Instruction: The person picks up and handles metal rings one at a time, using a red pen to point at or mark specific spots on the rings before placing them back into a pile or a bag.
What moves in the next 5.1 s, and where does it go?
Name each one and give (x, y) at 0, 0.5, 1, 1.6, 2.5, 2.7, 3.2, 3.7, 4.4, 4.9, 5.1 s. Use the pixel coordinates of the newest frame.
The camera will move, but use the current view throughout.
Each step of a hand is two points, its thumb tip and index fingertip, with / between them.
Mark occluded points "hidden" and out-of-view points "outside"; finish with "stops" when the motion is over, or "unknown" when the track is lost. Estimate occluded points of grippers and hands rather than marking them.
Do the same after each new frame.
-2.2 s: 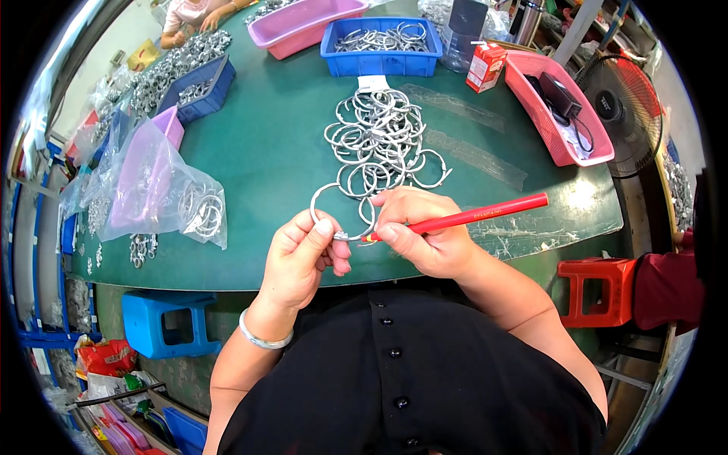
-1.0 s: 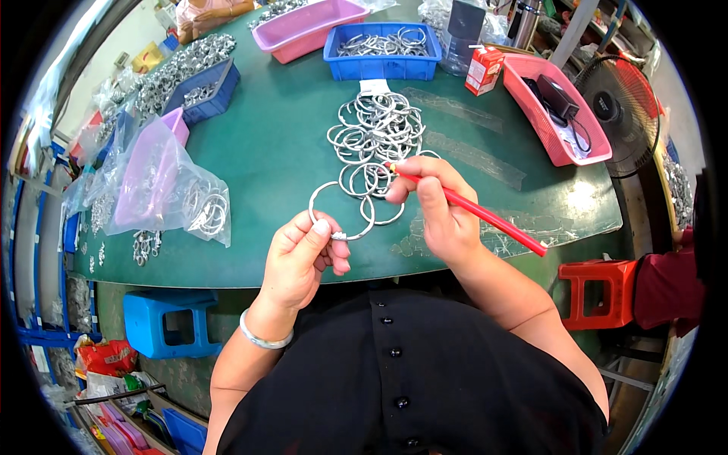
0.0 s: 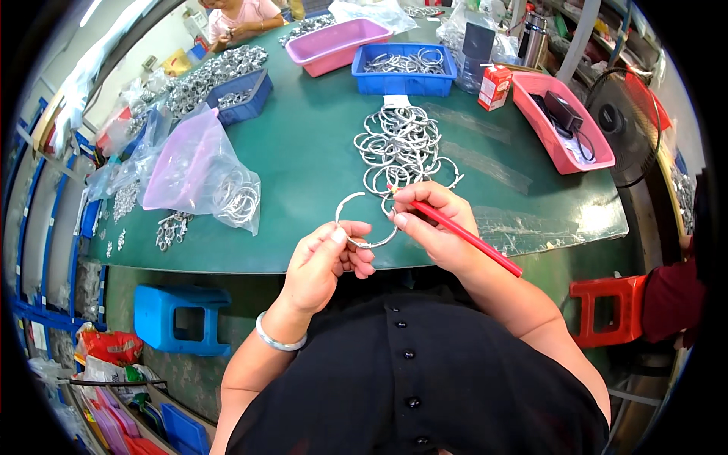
red pencil: (457, 231) (457, 223) (431, 232) (441, 236) (452, 211) (455, 204) (455, 208) (437, 224) (450, 224) (455, 222) (460, 222)
silver metal ring: (366, 220) (150, 143) hidden hidden hidden hidden hidden hidden hidden hidden hidden
silver metal ring: hidden (401, 203) (401, 203) (401, 200) (378, 186) (380, 187) (382, 190) (379, 197) (381, 196) (398, 199) (393, 191)
left hand: (333, 225)/(364, 230) (165, 164)/(171, 166) (216, 171)/(212, 159) (386, 196)/(384, 191) (349, 193)/(357, 194) (348, 195)/(359, 197) (347, 198)/(361, 199) (359, 205)/(375, 199) (354, 207)/(356, 189) (375, 215)/(377, 197) (370, 206)/(370, 187)
right hand: (398, 217)/(396, 199) (415, 196)/(410, 187) (413, 213)/(410, 203) (418, 217)/(418, 209) (406, 193)/(405, 180) (409, 188)/(409, 178) (409, 192)/(411, 179) (397, 217)/(400, 196) (413, 213)/(415, 194) (419, 207)/(421, 187) (417, 207)/(419, 186)

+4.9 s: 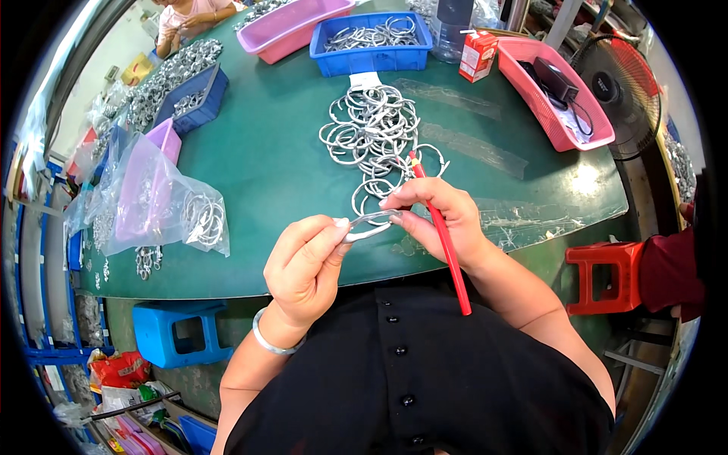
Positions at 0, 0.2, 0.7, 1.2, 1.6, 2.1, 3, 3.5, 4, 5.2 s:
red pencil: (441, 233) (448, 232) (449, 219) (460, 220) (464, 217) (470, 230) (454, 273) (452, 270) (453, 277) (464, 235)
silver metal ring: (370, 224) (362, 212) (360, 204) (352, 206) stops
left hand: (346, 239)/(344, 222) (339, 228)/(336, 205) (348, 225)/(349, 204) (336, 217)/(347, 226) (340, 223)/(348, 228) (336, 221)/(347, 230) (341, 228)/(350, 231) (342, 228)/(350, 233) (342, 227)/(351, 233) (335, 224)/(345, 227)
right hand: (398, 216)/(398, 196) (395, 218)/(396, 192) (393, 214)/(394, 191) (416, 186)/(402, 170) (412, 214)/(407, 213) (401, 235)/(416, 227) (387, 255)/(402, 253) (385, 250)/(403, 248) (386, 256)/(402, 256) (409, 203)/(405, 189)

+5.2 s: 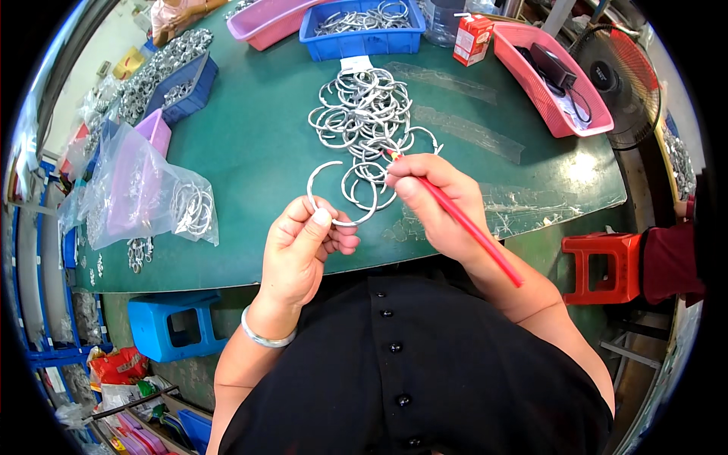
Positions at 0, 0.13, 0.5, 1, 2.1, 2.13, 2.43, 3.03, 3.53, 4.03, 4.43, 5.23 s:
red pencil: (457, 218) (453, 212) (455, 209) (428, 246) (431, 212) (430, 211) (430, 210) (439, 212) (417, 216) (434, 214) (426, 230) (436, 225)
silver metal ring: (342, 193) (343, 192) (349, 193) (335, 208) (76, 168) (85, 171) hidden hidden hidden hidden hidden hidden
silver metal ring: hidden hidden hidden hidden (361, 183) (361, 183) (361, 183) (364, 182) (348, 188) (360, 195) (351, 196) (362, 204)
left hand: (322, 208)/(332, 211) (322, 209)/(336, 212) (316, 209)/(343, 208) (321, 208)/(339, 200) (77, 194)/(77, 184) (83, 193)/(82, 183) (125, 190)/(123, 176) (345, 170)/(340, 166) (341, 192)/(339, 198) (330, 188)/(347, 191) (322, 208)/(328, 188) (363, 220)/(370, 216)
right hand: (399, 185)/(395, 170) (387, 193)/(385, 168) (387, 193)/(386, 169) (371, 228)/(367, 208) (394, 194)/(392, 169) (395, 193)/(393, 167) (400, 187)/(395, 171) (414, 187)/(410, 172) (387, 199)/(377, 174) (391, 195)/(390, 182) (382, 207)/(384, 193) (374, 219)/(372, 189)

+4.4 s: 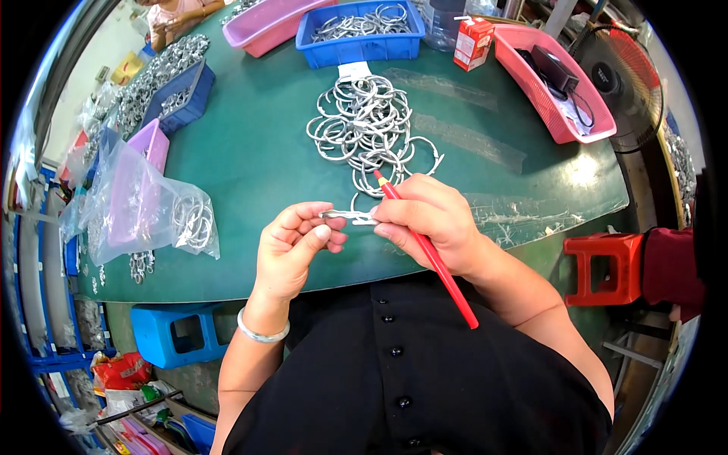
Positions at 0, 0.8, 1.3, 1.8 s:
red pencil: (427, 249) (437, 245) (436, 204) (415, 47)
silver metal ring: (350, 217) (361, 225) (387, 152) (378, 14)
left hand: (322, 225)/(327, 205) (363, 237)/(370, 233) (355, 232)/(362, 224) (337, 228)/(343, 219)
right hand: (382, 226)/(383, 214) (373, 241)/(371, 210) (383, 168)/(378, 150) (381, 30)/(382, 32)

